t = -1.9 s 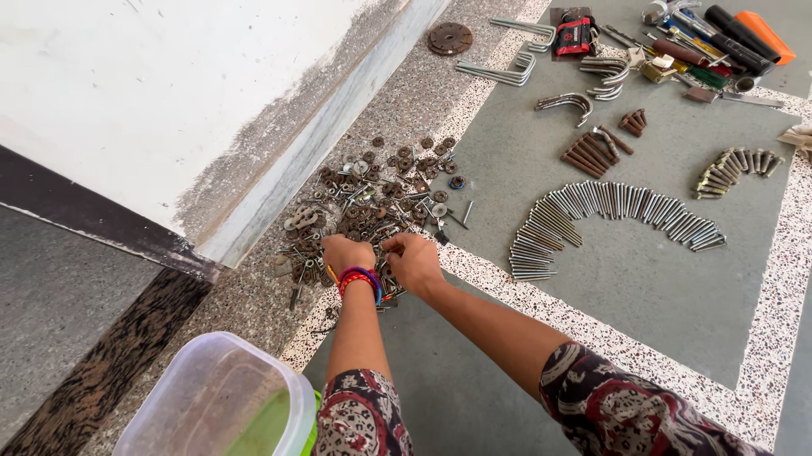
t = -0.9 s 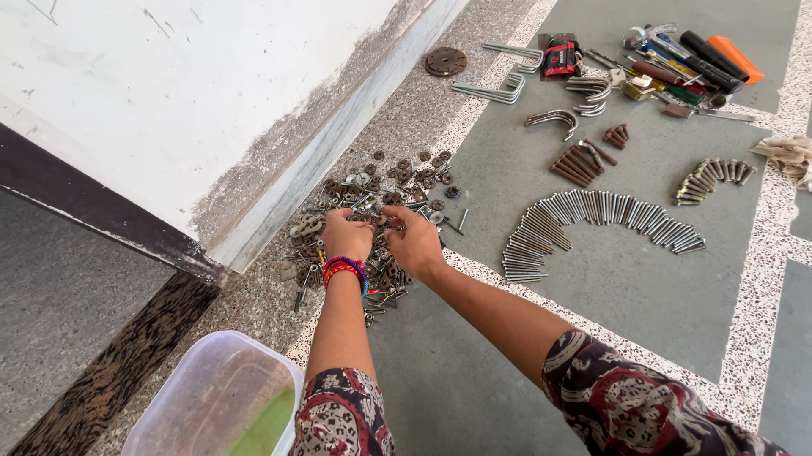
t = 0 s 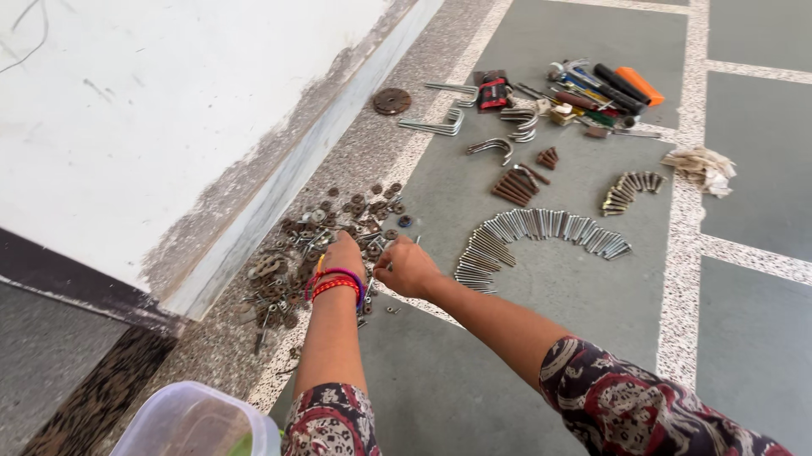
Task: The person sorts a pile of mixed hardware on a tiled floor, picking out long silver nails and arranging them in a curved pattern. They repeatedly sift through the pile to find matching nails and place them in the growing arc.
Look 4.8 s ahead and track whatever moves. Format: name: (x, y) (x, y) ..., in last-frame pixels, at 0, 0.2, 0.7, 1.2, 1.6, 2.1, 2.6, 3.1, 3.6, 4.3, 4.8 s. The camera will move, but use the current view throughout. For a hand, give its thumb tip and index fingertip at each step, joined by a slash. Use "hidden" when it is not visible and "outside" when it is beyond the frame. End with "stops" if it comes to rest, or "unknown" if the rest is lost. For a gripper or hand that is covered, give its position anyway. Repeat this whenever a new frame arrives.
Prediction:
long dark nail: hidden hidden (443, 229) (488, 222) (521, 217) (590, 241) (539, 257) (522, 264) (517, 268) (510, 275) (510, 275)
left hand: (353, 262)/(341, 241) (381, 265)/(361, 234) (426, 234)/(408, 200) (464, 204)/(465, 188) (514, 218)/(509, 171) (540, 232)/(557, 208) (508, 246)/(529, 238) (489, 269)/(498, 268) (436, 268)/(456, 259) (321, 298)/(318, 273) (329, 287)/(321, 275)
right hand: (377, 275)/(377, 270) (399, 258)/(400, 256) (450, 239)/(452, 228) (482, 235)/(484, 231) (522, 226)/(523, 221) (588, 236)/(590, 238) (541, 271)/(544, 267) (524, 276)/(528, 270) (497, 264)/(501, 259) (392, 279)/(390, 272) (375, 264)/(376, 264)

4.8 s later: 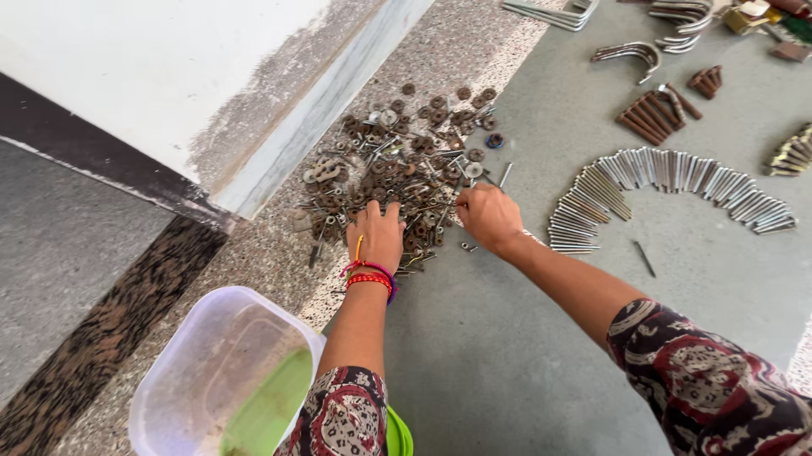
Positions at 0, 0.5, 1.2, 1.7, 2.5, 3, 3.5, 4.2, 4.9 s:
long dark nail: hidden (495, 198) (656, 250) (648, 255) (645, 257) (655, 261) stops
left hand: (402, 223)/(395, 208) (444, 223)/(475, 192) (605, 234)/(621, 231) (586, 236)/(596, 230) (572, 248)/(592, 235) (554, 233)/(568, 226) (455, 235)/(453, 204) (409, 235)/(393, 227) (399, 237)/(389, 237)
right hand: (461, 206)/(461, 204) (504, 209)/(507, 202) (648, 261)/(652, 255) (641, 269)/(645, 263) (639, 267)/(640, 261) (648, 264)/(641, 259) (549, 242)/(539, 240) (467, 240)/(459, 236) (474, 231)/(468, 227)

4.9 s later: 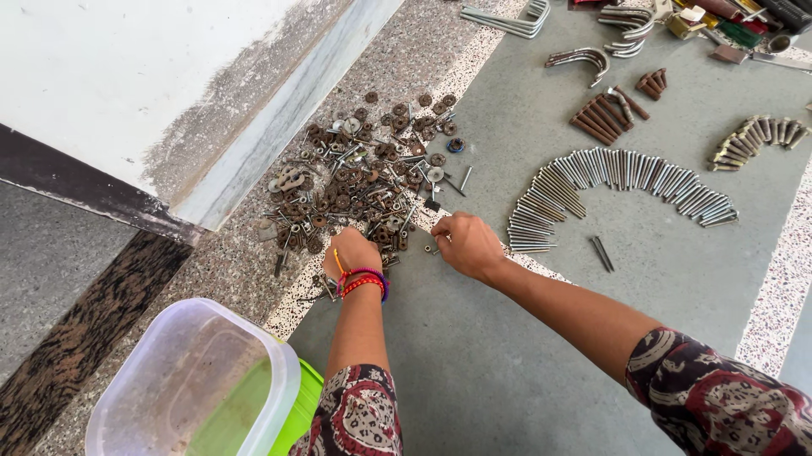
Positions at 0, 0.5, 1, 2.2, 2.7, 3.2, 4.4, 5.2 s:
long dark nail: hidden (439, 224) hidden hidden (613, 255) stops
long dark nail: hidden hidden hidden hidden hidden hidden (572, 232) (615, 248)
left hand: (368, 247)/(358, 247) (434, 219)/(434, 231) (527, 224)/(535, 232) (530, 209)/(529, 213) (380, 238)/(369, 228) (396, 205)/(388, 198) (499, 214)/(504, 215) (571, 241)/(581, 236)
right hand: (441, 238)/(436, 234) (448, 234)/(448, 219) (551, 237)/(553, 224) (595, 222)/(590, 215) (449, 236)/(442, 228) (443, 205)/(427, 202) (579, 223)/(572, 224) (615, 232)/(615, 224)

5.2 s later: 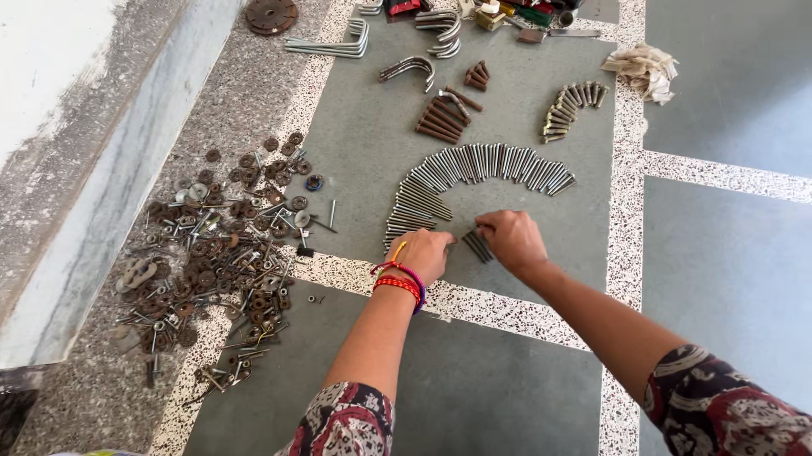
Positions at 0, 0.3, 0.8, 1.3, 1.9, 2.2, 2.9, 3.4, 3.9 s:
long dark nail: hidden (490, 229) (488, 224) (486, 234) (485, 247) stops
long dark nail: (324, 225) (324, 225) (324, 225) (324, 225) (324, 225) (315, 222) (416, 237) (493, 244) (484, 249)
left hand: (443, 249)/(452, 240) (436, 246)/(449, 239) (381, 244)/(392, 234) (347, 248)/(342, 246) (290, 247)/(281, 251) (293, 241)/(290, 240) (373, 253)/(401, 229) (449, 253)/(469, 245) (442, 252)/(457, 247)
right hand: (480, 227)/(479, 219) (491, 230)/(482, 221) (493, 229)/(486, 215) (481, 230)/(465, 210) (345, 234)/(349, 224) (335, 230)/(341, 228) (428, 237)/(432, 231) (504, 252)/(507, 248) (492, 252)/(493, 248)

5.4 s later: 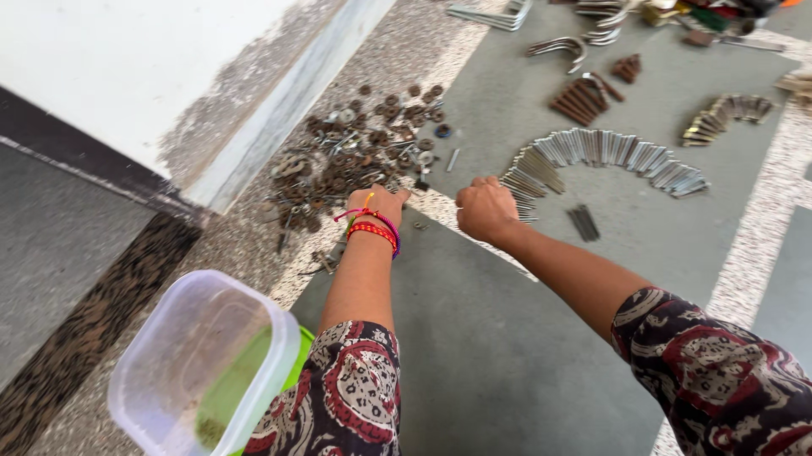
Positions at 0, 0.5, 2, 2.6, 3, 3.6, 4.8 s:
long dark nail: hidden hidden (528, 148) (594, 209) (588, 216) (591, 220) hidden
left hand: (390, 204)/(401, 194) (384, 187)/(390, 171) (527, 158)/(519, 156) (549, 207)/(548, 208) (544, 212)/(542, 211) (540, 216)/(546, 211) (355, 198)/(355, 197)
right hand: (464, 211)/(462, 208) (441, 183)/(437, 151) (538, 144)/(536, 142) (591, 208)/(592, 202) (585, 209)/(586, 199) (576, 208)/(575, 199) (442, 210)/(437, 203)

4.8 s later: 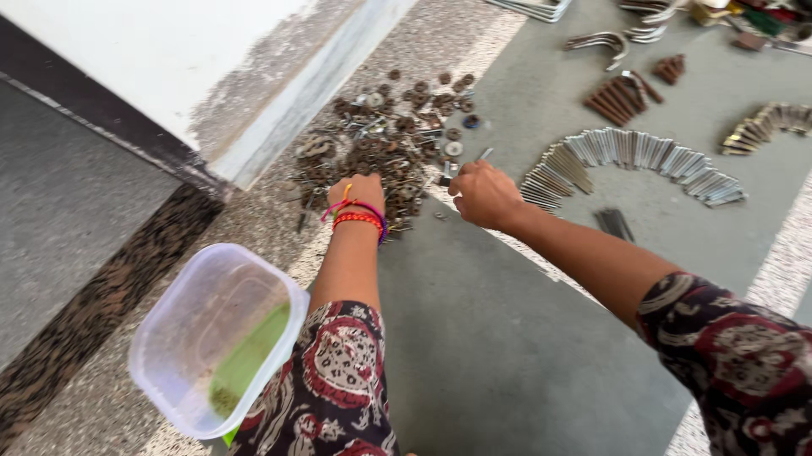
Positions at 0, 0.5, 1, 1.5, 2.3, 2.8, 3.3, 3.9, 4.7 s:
long dark nail: hidden hidden hidden hidden (430, 179) (550, 187) (604, 194) (613, 221) (611, 226)
long dark nail: hidden hidden hidden hidden (412, 138) (536, 157) (609, 183) (600, 192) (600, 199)
left hand: (371, 185)/(371, 184) (355, 177)/(350, 168) (361, 170)/(360, 160) (363, 173)/(367, 174) (411, 133)/(405, 136) (536, 140)/(524, 145) (610, 161)/(589, 165) (602, 165)/(581, 175) (602, 176)/(582, 177)
right hand: (458, 204)/(454, 196) (407, 177)/(404, 171) (383, 158)/(380, 143) (379, 166)/(382, 157) (416, 165)/(421, 171) (540, 180)/(541, 187) (601, 205)/(608, 204) (609, 213)/(613, 212) (607, 212)/(613, 208)

